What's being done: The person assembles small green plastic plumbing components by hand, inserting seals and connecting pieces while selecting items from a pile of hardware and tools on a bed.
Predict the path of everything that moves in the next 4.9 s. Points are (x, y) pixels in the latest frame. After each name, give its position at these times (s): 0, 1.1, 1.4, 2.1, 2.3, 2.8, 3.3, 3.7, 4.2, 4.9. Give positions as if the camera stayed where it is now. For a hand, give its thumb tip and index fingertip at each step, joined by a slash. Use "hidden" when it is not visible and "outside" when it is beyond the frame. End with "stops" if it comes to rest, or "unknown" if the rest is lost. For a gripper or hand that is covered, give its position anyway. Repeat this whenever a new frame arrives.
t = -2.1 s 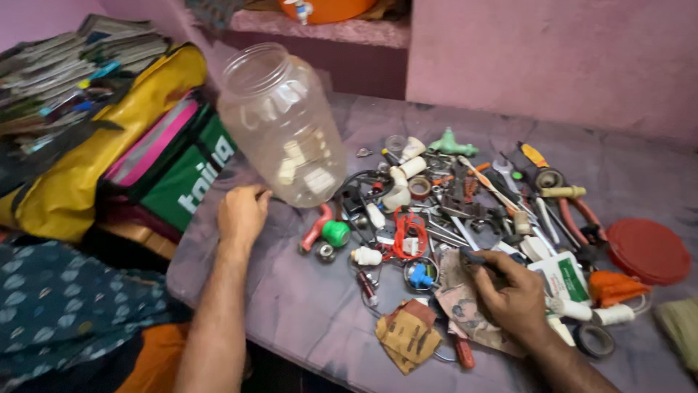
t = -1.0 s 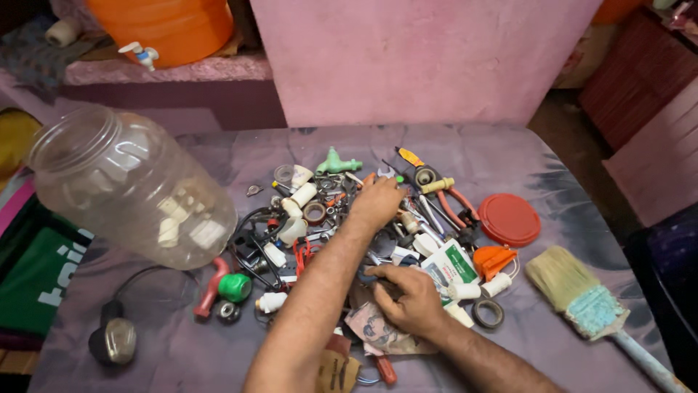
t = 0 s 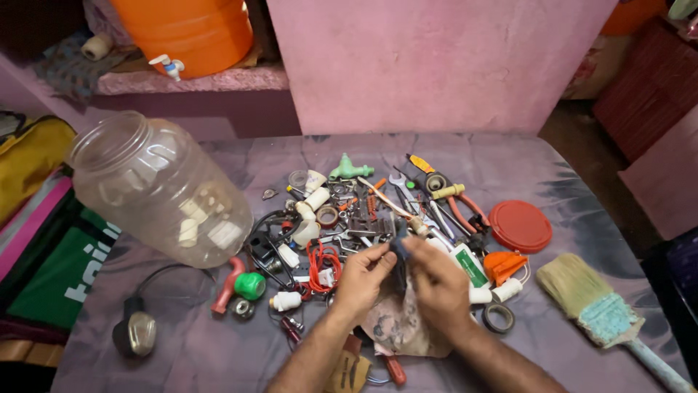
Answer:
patterned pinkish rag with dark blue edge: (398, 325) (401, 322) (396, 323) (394, 324) (394, 324) (397, 319) (391, 341) (390, 339) (402, 333) (401, 338)
black-handled screwdriver: (393, 245) (390, 245) (382, 256) (365, 241) (365, 245) (372, 246) (366, 251) (369, 253) (386, 268) (379, 263)
left hand: (394, 253)/(398, 245) (398, 256)/(399, 244) (379, 250)/(380, 232) (358, 242)/(363, 233) (360, 241)/(361, 231) (363, 241)/(367, 229) (354, 235)/(367, 223) (361, 238)/(377, 223) (380, 249)/(389, 249) (366, 245)/(388, 246)
right hand: (414, 261)/(409, 241) (407, 268)/(403, 250) (392, 283)/(397, 256) (389, 289)/(379, 257) (396, 287)/(381, 260) (393, 275)/(396, 248) (380, 304)/(371, 265) (392, 295)/(381, 269) (404, 273)/(400, 253) (397, 282)/(388, 274)

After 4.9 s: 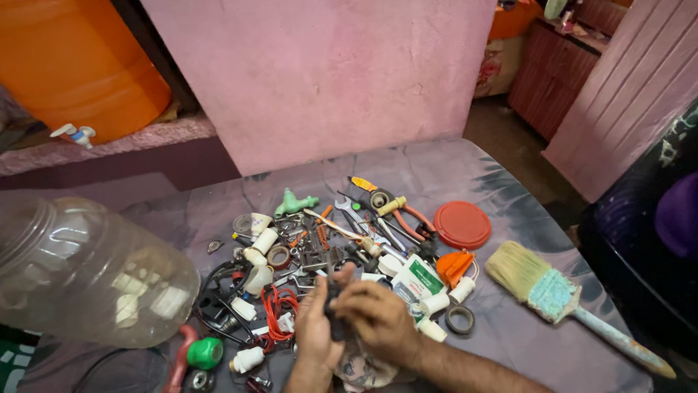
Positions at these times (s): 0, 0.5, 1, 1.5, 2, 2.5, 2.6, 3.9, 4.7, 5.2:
patterned pinkish rag with dark blue edge: (362, 369) (360, 368) (363, 364) (375, 349) (380, 348) (377, 353) (381, 348) (382, 341) (381, 331) (378, 346)
black-handled screwdriver: (332, 295) (329, 294) (333, 291) (354, 278) (354, 281) (355, 284) (359, 286) (364, 292) (348, 288) (362, 284)
left hand: (315, 280)/(337, 275) (310, 277)/(327, 280) (322, 281)/(329, 275) (353, 291)/(350, 275) (359, 291)/(359, 278) (353, 291)/(357, 290) (354, 290)/(363, 295) (356, 288)/(373, 303) (355, 293)/(349, 291) (360, 295)/(365, 294)
right hand: (350, 311)/(338, 306) (340, 323)/(336, 315) (344, 311)/(342, 303) (367, 277)/(367, 263) (367, 280)/(364, 267) (365, 283)/(360, 271) (375, 265)/(372, 253) (375, 266)/(372, 267) (396, 247)/(393, 241) (376, 275)/(377, 263)

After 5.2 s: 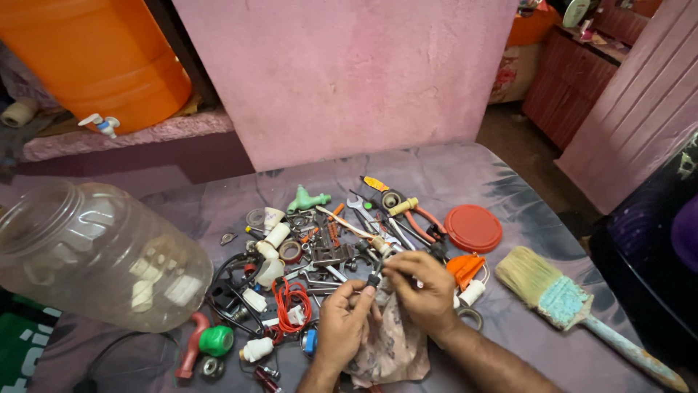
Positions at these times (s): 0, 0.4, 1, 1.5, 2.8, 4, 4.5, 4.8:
patterned pinkish rag with dark blue edge: (388, 343) (389, 345) (389, 345) (393, 344) (397, 335) (389, 349) (394, 347) (402, 335)
black-handled screwdriver: (373, 282) (372, 285) (370, 283) (373, 285) (365, 291) (353, 292) (360, 293) (374, 298)
left hand: (371, 292)/(375, 291) (373, 296)/(374, 297) (373, 295)/(373, 295) (374, 294)/(374, 294) (379, 295)/(380, 298) (366, 288)/(370, 293) (374, 292)/(375, 299) (386, 300)/(380, 310)
right hand: (388, 273)/(390, 261) (385, 269)/(386, 259) (383, 269)/(385, 261) (382, 267)/(379, 260) (396, 249)/(389, 256) (376, 277)/(382, 267) (377, 275)/(373, 267) (400, 252)/(392, 244)

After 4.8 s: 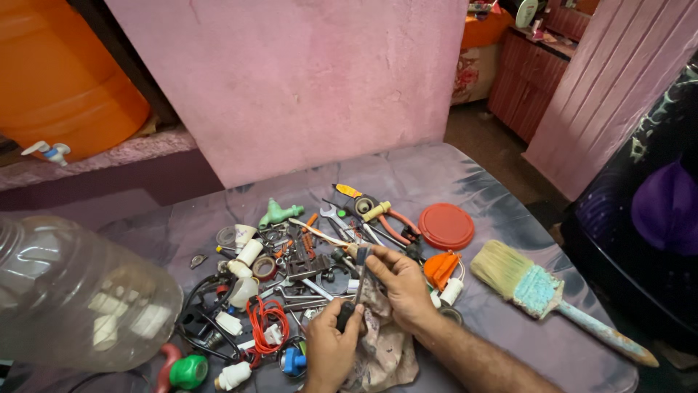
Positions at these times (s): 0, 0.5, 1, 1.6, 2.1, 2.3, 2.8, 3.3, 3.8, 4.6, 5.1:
patterned pinkish rag with dark blue edge: (380, 343) (380, 338) (380, 352) (378, 358) (379, 358) (377, 358) (359, 357) (356, 359) (358, 361) (354, 361) (360, 348)
black-handled screwdriver: (349, 308) (344, 307) (339, 308) (338, 312) (345, 316) (338, 312) (303, 304) (294, 307) (285, 308) (272, 312) (307, 296)
left hand: (361, 308)/(356, 319) (356, 305)/(351, 315) (351, 306)/(349, 305) (347, 309)/(339, 307) (359, 315)/(351, 308) (347, 311)/(338, 301) (314, 292)/(311, 280) (309, 295)/(310, 290) (298, 295)/(302, 295) (278, 292)/(280, 287) (304, 298)/(291, 286)
right hand: (371, 259)/(362, 251) (374, 256)/(355, 264) (345, 286)/(345, 293) (342, 292)/(341, 293) (351, 279)/(344, 291) (346, 294)/(335, 294) (343, 300)/(330, 288) (334, 312)/(329, 304) (334, 314)/(324, 303) (337, 305)/(334, 305) (374, 265)/(372, 262)

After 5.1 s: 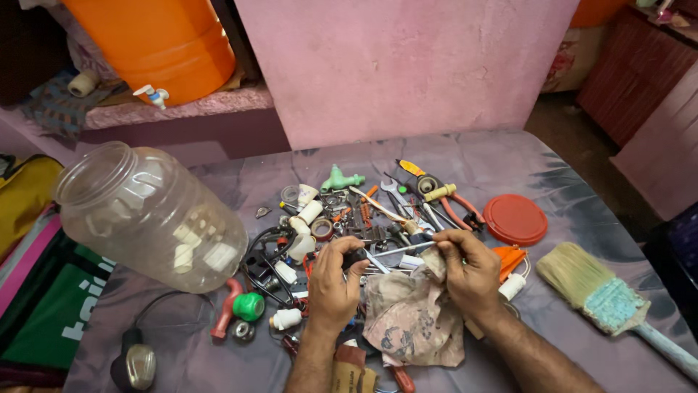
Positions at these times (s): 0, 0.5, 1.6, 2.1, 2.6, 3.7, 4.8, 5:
patterned pinkish rag with dark blue edge: (412, 317) (412, 316) (410, 321) (411, 318) (411, 316) (409, 317) (422, 331) (416, 329)
black-handled screwdriver: (371, 257) (376, 253) (390, 260) (320, 268) (174, 342) (192, 333) stops
red plastic tap with green knob: (238, 308) (238, 308) (238, 308) (238, 308) (238, 308) (239, 293) (387, 262) (379, 272)
left hand: (366, 258)/(356, 244) (373, 263)/(366, 246) (389, 272)/(380, 255) (343, 254)/(333, 240) (194, 343)/(176, 328) (263, 294)/(226, 286) (374, 251)/(393, 241) (345, 256)/(366, 240)
right hand: (440, 241)/(438, 237) (441, 241)/(441, 236) (417, 262)/(420, 253) (424, 246)/(422, 239) (417, 249)/(418, 236) (409, 256)/(422, 240) (411, 266)/(400, 231) (413, 267)/(397, 236)

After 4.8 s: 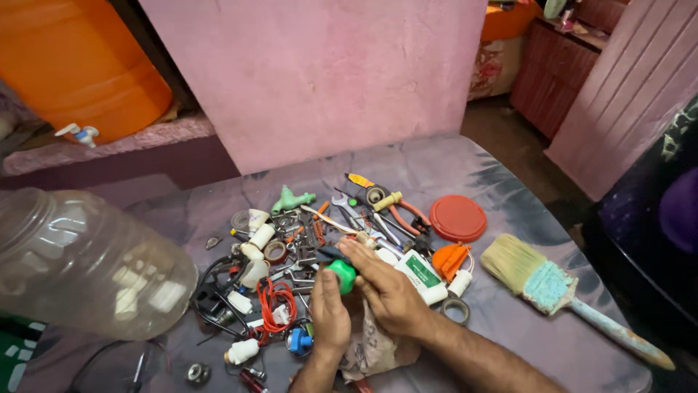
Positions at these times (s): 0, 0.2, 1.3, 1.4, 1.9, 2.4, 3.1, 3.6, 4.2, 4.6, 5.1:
patterned pinkish rag with dark blue edge: (375, 344) (370, 343) (372, 331) (372, 329) (366, 340) (372, 340) (373, 333) (370, 334) stops
red plastic tap with green knob: (341, 278) (335, 290) (327, 282) (327, 281) (326, 282) (331, 283) (345, 274) (337, 269) (330, 276) stops
left hand: (325, 269)/(345, 256) (298, 279)/(318, 260) (329, 268)/(325, 266) (323, 267)/(325, 269) (311, 271)/(322, 268) (317, 276)/(319, 269) (351, 281)/(331, 259) (335, 274)/(323, 254) (337, 270)/(334, 259) (345, 274)/(344, 257) (328, 271)/(329, 256)
right hand: (359, 280)/(344, 247) (362, 281)/(342, 252) (372, 265)/(360, 250) (369, 274)/(356, 259) (361, 284)/(350, 258) (361, 291)/(354, 279) (365, 291)/(362, 264) (367, 285)/(359, 252) (359, 293)/(345, 259) (356, 291)/(349, 267) (362, 285)/(349, 258)

